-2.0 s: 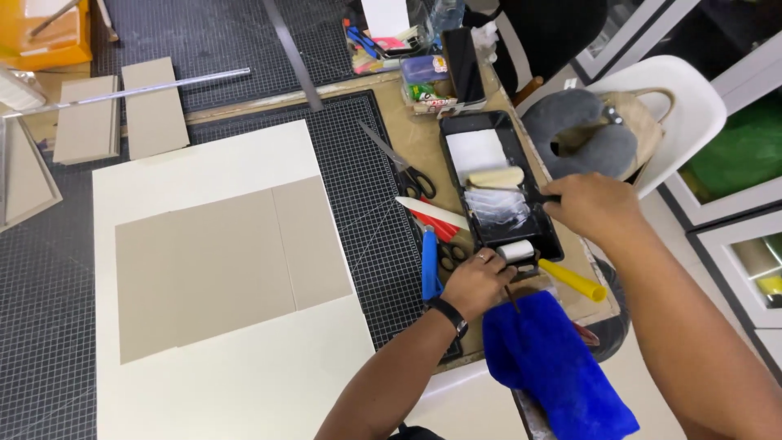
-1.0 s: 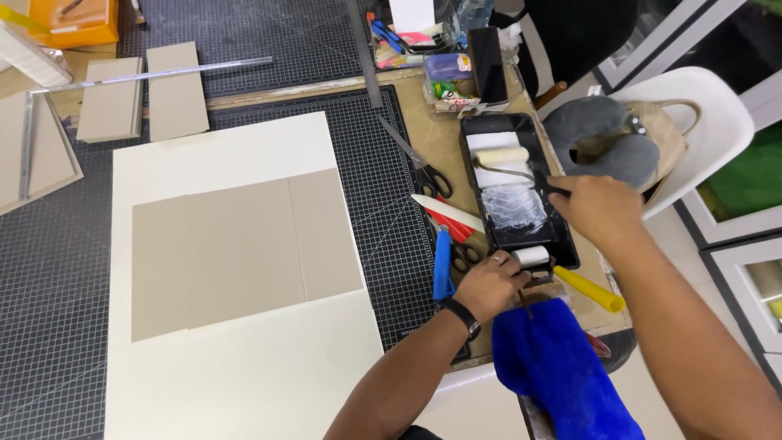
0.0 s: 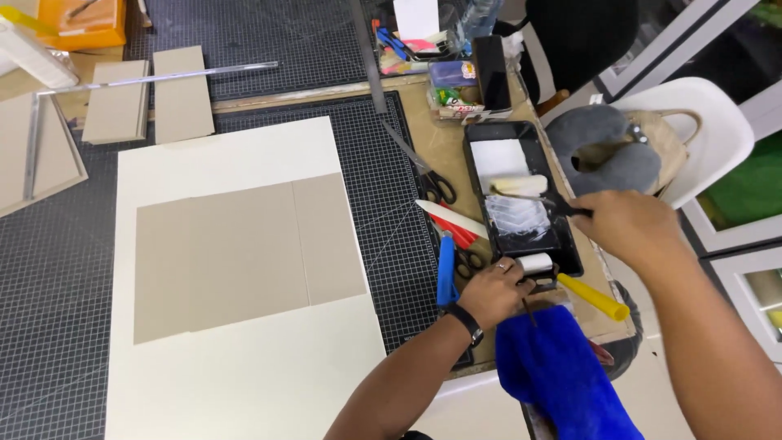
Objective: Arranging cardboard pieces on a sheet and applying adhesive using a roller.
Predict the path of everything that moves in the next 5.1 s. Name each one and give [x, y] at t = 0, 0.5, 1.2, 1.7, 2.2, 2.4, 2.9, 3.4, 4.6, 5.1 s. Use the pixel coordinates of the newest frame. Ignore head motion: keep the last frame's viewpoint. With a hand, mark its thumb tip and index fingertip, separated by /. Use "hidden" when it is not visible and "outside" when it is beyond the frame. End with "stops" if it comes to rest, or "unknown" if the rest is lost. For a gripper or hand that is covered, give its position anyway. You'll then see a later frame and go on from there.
paint roller with black handle: [518, 186] [503, 170] [520, 205] [527, 221] [515, 193] [522, 213] [527, 217] [472, 168] [264, 228] [268, 223]
left hand: [520, 293]/[530, 281] [523, 291]/[530, 285] [525, 287]/[525, 288] [525, 286]/[527, 286] [523, 284]/[528, 285] [525, 287]/[528, 286] [530, 287]/[533, 279] [410, 305]/[424, 285] [214, 274]/[204, 251] [175, 288]/[150, 262]
right hand: [574, 221]/[571, 207] [548, 205]/[543, 192] [573, 227]/[571, 226] [592, 236]/[584, 238] [573, 224]/[574, 211] [579, 233]/[582, 227] [597, 241]/[595, 231] [555, 248]/[555, 221] [315, 341]/[321, 309] [320, 330]/[322, 301]

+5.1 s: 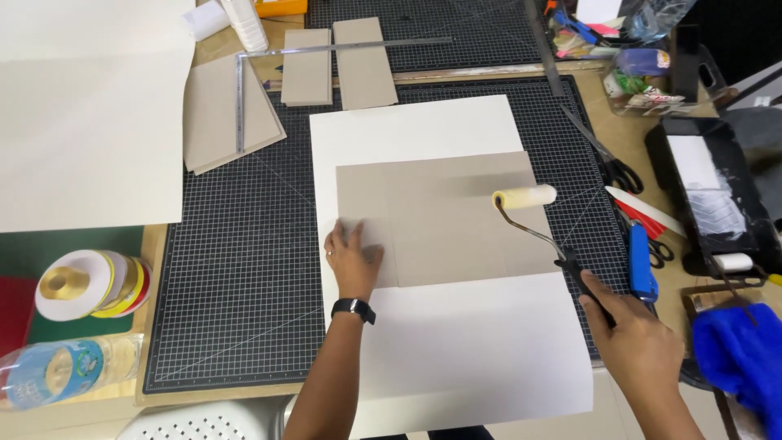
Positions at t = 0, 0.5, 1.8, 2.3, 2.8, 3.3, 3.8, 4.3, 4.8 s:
paint roller with black handle: [525, 197] [519, 198] [505, 209] [510, 201] [507, 202] [496, 197] [506, 208] [513, 183] [513, 153]
left hand: [381, 249]/[362, 223] [377, 232]/[366, 208] [381, 211]/[369, 163] [450, 265]/[456, 234] [506, 295]/[506, 266] [506, 296]/[505, 275] [505, 291]/[505, 278] stops
right hand: [590, 300]/[590, 274] [581, 304]/[583, 276] [566, 314]/[569, 286] [568, 300]/[570, 273] [565, 291]/[564, 265] [537, 271]/[536, 261] [554, 277]/[550, 267] [563, 242]/[558, 230] [554, 212]/[551, 202]

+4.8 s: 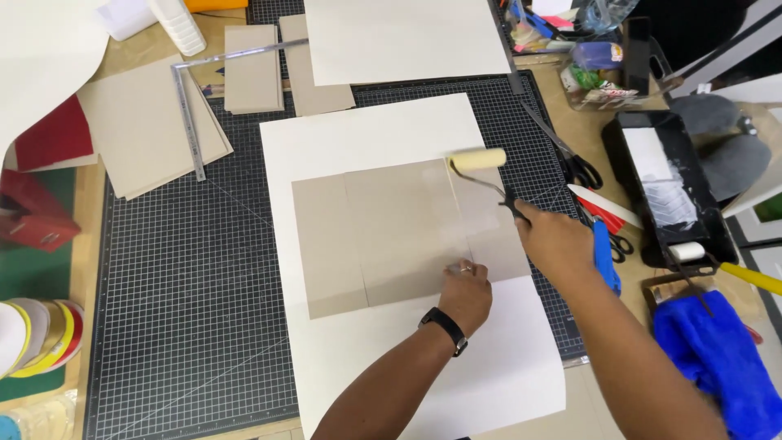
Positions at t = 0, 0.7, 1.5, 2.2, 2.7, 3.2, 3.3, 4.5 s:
paint roller with black handle: [478, 160] [478, 156] [505, 252] [511, 271] [511, 275] [491, 204] [489, 207] [465, 276]
left hand: [475, 298]/[477, 286] [473, 299]/[479, 285] [481, 309]/[476, 279] [456, 299]/[465, 284] [460, 304]/[465, 286] [458, 305]/[466, 287] [458, 304]/[466, 286] [419, 291]/[421, 276]
right hand: [523, 222]/[520, 209] [524, 218]/[519, 204] [560, 345]/[559, 317] [567, 367]/[569, 337] [568, 366]/[568, 338] [535, 275]/[526, 259] [533, 282]/[526, 267] [531, 372]/[526, 338]

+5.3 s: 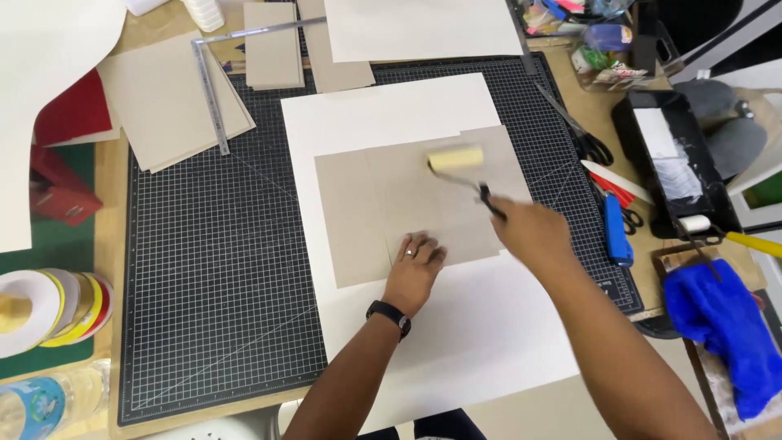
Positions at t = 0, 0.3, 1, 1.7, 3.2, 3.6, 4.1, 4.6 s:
paint roller with black handle: [456, 158] [456, 179] [438, 141] [471, 123] [499, 134] [535, 229] [562, 208] [526, 217]
right hand: [495, 218]/[490, 204] [504, 245]/[496, 227] [483, 200]/[477, 186] [513, 178]/[510, 162] [547, 195]/[544, 175] [601, 317]/[595, 288] [691, 274]/[665, 243] [656, 213]/[620, 208]

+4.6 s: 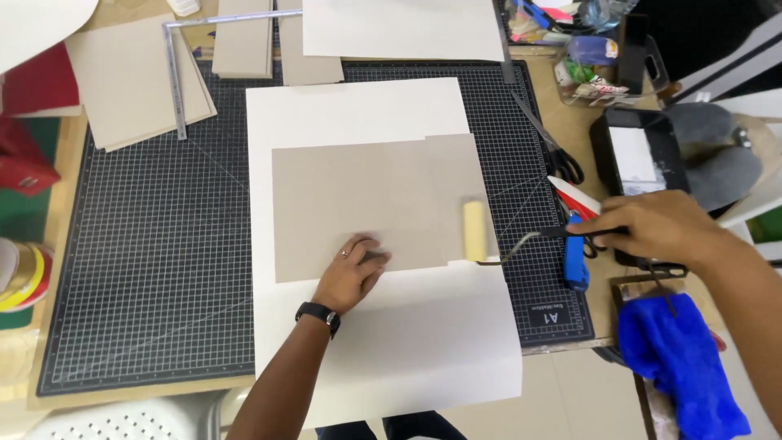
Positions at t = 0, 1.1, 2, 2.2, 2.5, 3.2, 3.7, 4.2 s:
paint roller with black handle: [474, 231] [418, 237] [360, 251] [422, 242] [342, 251] [368, 249] [390, 227] [376, 227]
left hand: [380, 266]/[388, 257] [381, 266]/[388, 256] [314, 266]/[327, 251] [302, 270]/[323, 248] [294, 266]/[316, 244] [293, 262]/[308, 242] [311, 243]/[315, 226] [311, 246]/[316, 225]
right hand: [603, 240]/[568, 231] [536, 237]/[506, 232] [473, 245]/[452, 240] [538, 238]/[511, 230] [458, 247]/[432, 240] [481, 260]/[463, 251] [439, 309]/[436, 291] [412, 328]/[413, 293]

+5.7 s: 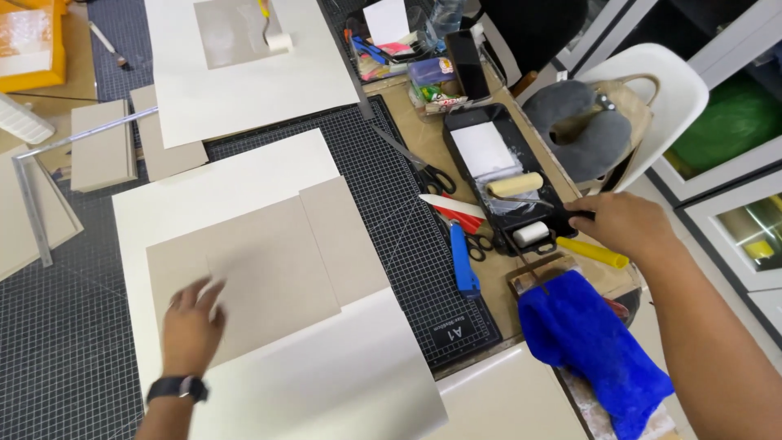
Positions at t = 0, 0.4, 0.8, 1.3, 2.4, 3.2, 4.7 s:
paint roller with black handle: [516, 186] [519, 183] [509, 168] [493, 148] [508, 172] [509, 180] [111, 326]
left hand: [217, 307]/[223, 281] [501, 264]/[517, 246] [511, 262]/[528, 246] [527, 255]/[527, 252] [516, 265]/[527, 248] [521, 271]/[538, 257] [223, 388]/[221, 354]
right hand: [572, 219]/[568, 209] [579, 222]/[572, 209] [564, 211]/[561, 199] [552, 193]/[544, 184] [568, 198]/[561, 187] [565, 202]/[567, 191] [142, 406]/[164, 376]

